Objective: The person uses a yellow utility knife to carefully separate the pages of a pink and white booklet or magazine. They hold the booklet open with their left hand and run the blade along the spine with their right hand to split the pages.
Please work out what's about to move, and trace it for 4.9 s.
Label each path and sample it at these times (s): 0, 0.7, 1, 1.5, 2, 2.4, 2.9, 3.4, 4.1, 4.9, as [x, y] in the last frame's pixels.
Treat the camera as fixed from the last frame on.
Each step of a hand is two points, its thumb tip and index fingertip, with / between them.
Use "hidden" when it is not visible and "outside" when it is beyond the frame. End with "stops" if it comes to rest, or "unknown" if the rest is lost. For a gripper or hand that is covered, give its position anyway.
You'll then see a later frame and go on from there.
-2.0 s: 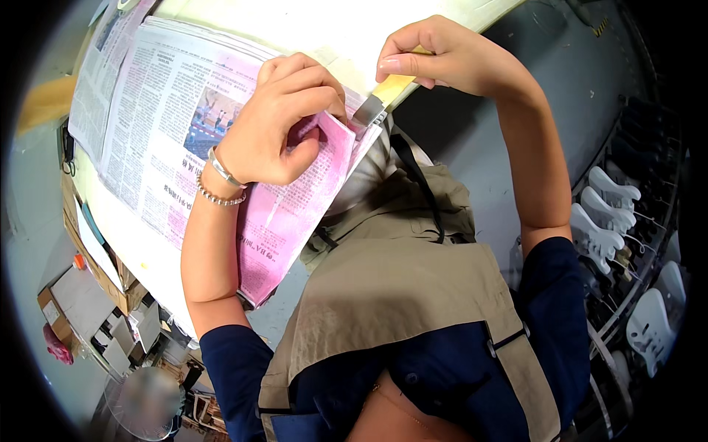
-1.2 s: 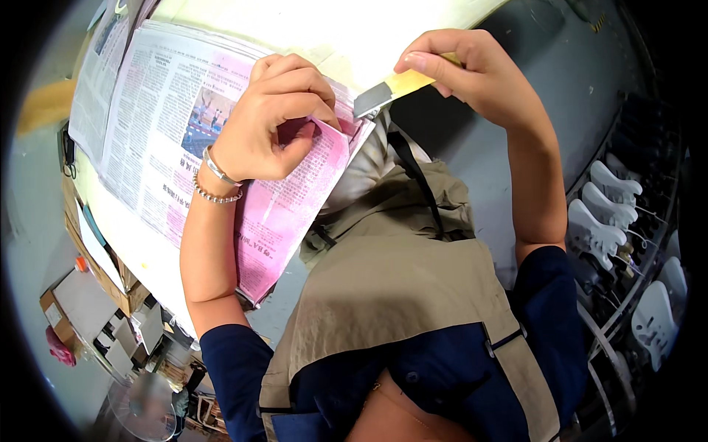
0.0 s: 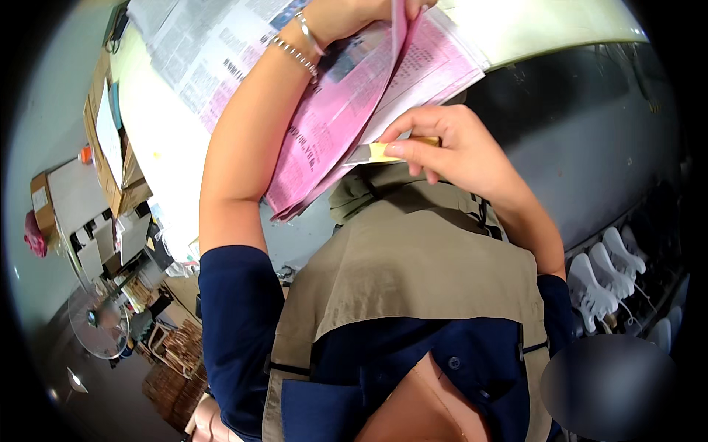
yellow utility knife: [385, 151] [423, 171] [505, 121] [493, 118] [512, 104] [514, 103] [512, 102] [506, 103] [507, 101] [513, 75]
pink and white newspaper: [304, 77] [298, 69] [324, 50] [344, 23] [334, 29] [334, 27] [330, 30] stops
left hand: [414, 10]/[400, 16] [412, 9]/[413, 20] [419, 49]/[397, 44] [424, 88]/[393, 59] [415, 90]/[396, 62] [422, 94]/[399, 63] [398, 59]/[411, 56] [391, 63]/[409, 54] [395, 62]/[407, 58] [389, 68]/[416, 58]
right hand: [389, 147]/[387, 150] [440, 164]/[428, 160] [521, 124]/[512, 116] [506, 125]/[502, 112] [526, 111]/[523, 100] [527, 110]/[524, 99] [525, 107]/[522, 98] [520, 108]/[517, 100] [518, 109]/[519, 100] [528, 74]/[518, 68]

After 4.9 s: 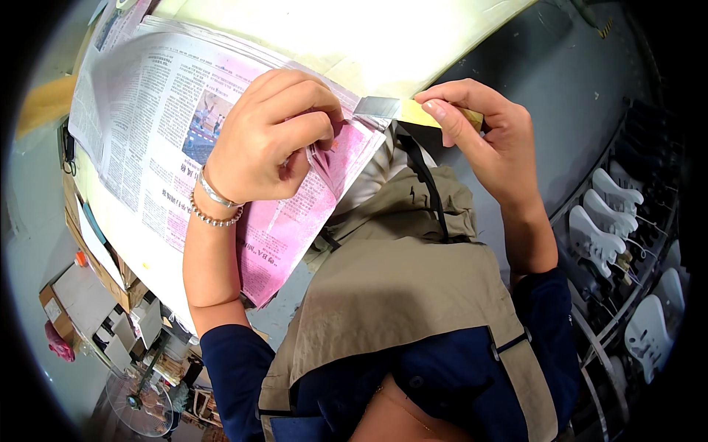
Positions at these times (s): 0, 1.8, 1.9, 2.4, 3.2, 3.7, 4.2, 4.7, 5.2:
yellow utility knife: [416, 113] [401, 121] [403, 116] [409, 114] [386, 145] [305, 252] [293, 296] [447, 152] [443, 147]
pink and white newspaper: [223, 152] [225, 156] [225, 157] [226, 158] [227, 156] [216, 194] [229, 189] [225, 167] [225, 159]
left hand: [292, 155]/[309, 141] [300, 143]/[308, 131] [299, 139]/[311, 131] [305, 133]/[317, 132] [309, 126]/[323, 130] [309, 101]/[297, 102] [297, 75]/[286, 83] [317, 127]/[305, 119] [321, 195]/[301, 147]
right hand: [432, 105]/[421, 99] [396, 105]/[393, 111] [398, 99]/[394, 106] [408, 97]/[402, 103] [382, 135]/[378, 138] [304, 251]/[307, 247] [295, 297]/[296, 292] [460, 151]/[453, 142] [459, 147]/[452, 137]

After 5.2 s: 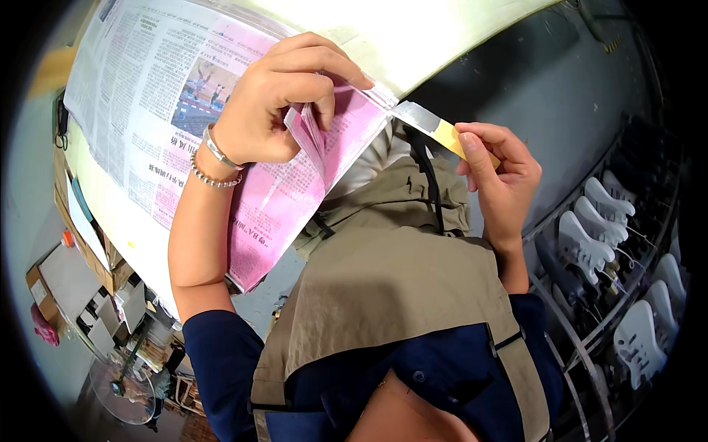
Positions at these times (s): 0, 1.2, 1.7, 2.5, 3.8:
yellow utility knife: [447, 135] [449, 122] [445, 121] [441, 103] [412, 83]
left hand: [324, 169]/[303, 123] [310, 158]/[306, 121] [308, 149]/[307, 119] [310, 156]/[311, 120] [308, 122]/[320, 117]
right hand: [464, 136]/[457, 126] [464, 120]/[459, 111] [459, 117]/[455, 108] [454, 87]/[447, 84] [402, 68]/[403, 76]

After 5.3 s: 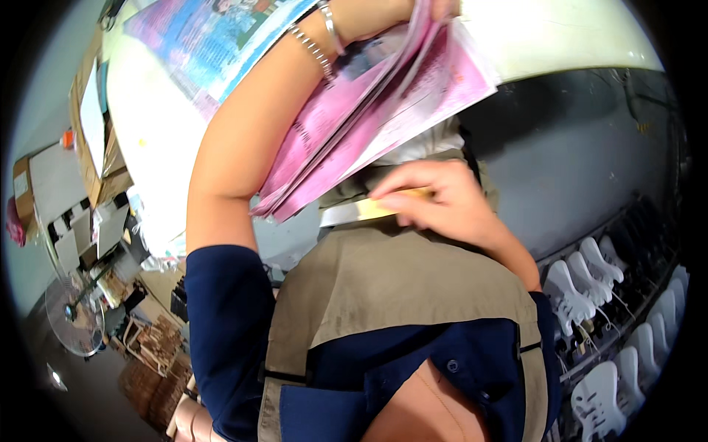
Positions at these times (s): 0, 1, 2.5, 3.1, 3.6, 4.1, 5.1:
yellow utility knife: [374, 208] [511, 118] [519, 111] [522, 114] [517, 110] [518, 109] [525, 92]
pink and white newspaper: [304, 72] [347, 31] stops
left hand: [450, 18]/[421, 19] [424, 74]/[422, 64] [421, 95]/[419, 63] [422, 95]/[416, 61] [433, 100]/[417, 61] [416, 88]/[417, 59] [431, 95]/[425, 64]
right hand: [386, 199]/[380, 195] [525, 124]/[521, 117] [530, 119]/[530, 109] [533, 120]/[531, 112] [529, 116]/[528, 107] [530, 114]/[527, 107] [531, 79]/[524, 82]

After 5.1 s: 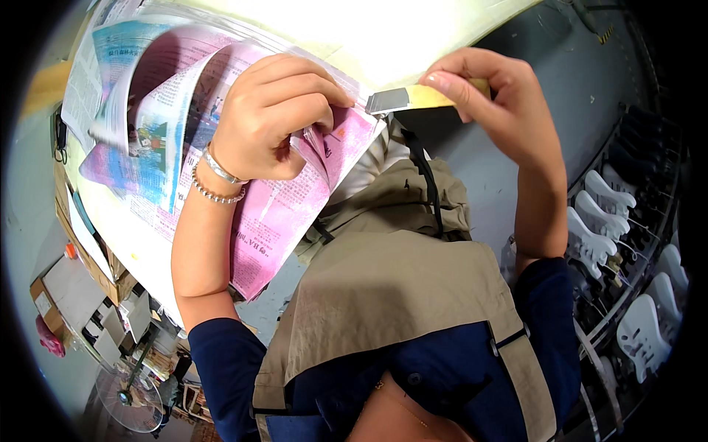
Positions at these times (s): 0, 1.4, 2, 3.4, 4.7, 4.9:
yellow utility knife: [427, 96] [407, 110] [323, 222] [430, 140] [427, 133] [428, 133]
pink and white newspaper: [221, 138] [219, 142] [217, 183] [227, 142] stops
left hand: [320, 158]/[306, 124] [304, 148]/[309, 121] [314, 80]/[296, 91] [296, 138]/[301, 124] [307, 157]/[306, 128] [311, 162]/[304, 128]
right hand: [426, 80]/[427, 81] [396, 93]/[400, 101] [329, 226]/[319, 215] [447, 142]/[438, 129] stops

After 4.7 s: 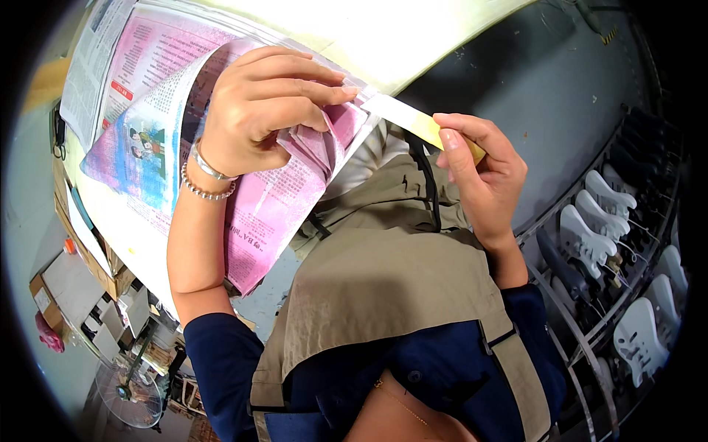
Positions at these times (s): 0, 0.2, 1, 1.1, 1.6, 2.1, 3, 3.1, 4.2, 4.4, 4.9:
yellow utility knife: [425, 127] [425, 127] [421, 124] [421, 123] [420, 125] [423, 125] [413, 125] [413, 125] [408, 128] stops
left hand: [301, 150]/[301, 121] [305, 155]/[299, 121] [299, 144]/[297, 121] [300, 145]/[299, 122] [299, 144]/[298, 121] [299, 139]/[299, 122] [297, 148]/[302, 113] [297, 148]/[302, 112] [273, 128]/[299, 105] [284, 141]/[292, 106] [284, 114]/[307, 102]
right hand: [444, 134]/[437, 117] [442, 134]/[435, 119] [439, 130]/[433, 115] [440, 130]/[433, 115] [439, 131]/[432, 116] [440, 129]/[434, 114] [432, 128]/[424, 114] [432, 128]/[424, 114] [425, 130]/[417, 116] stops

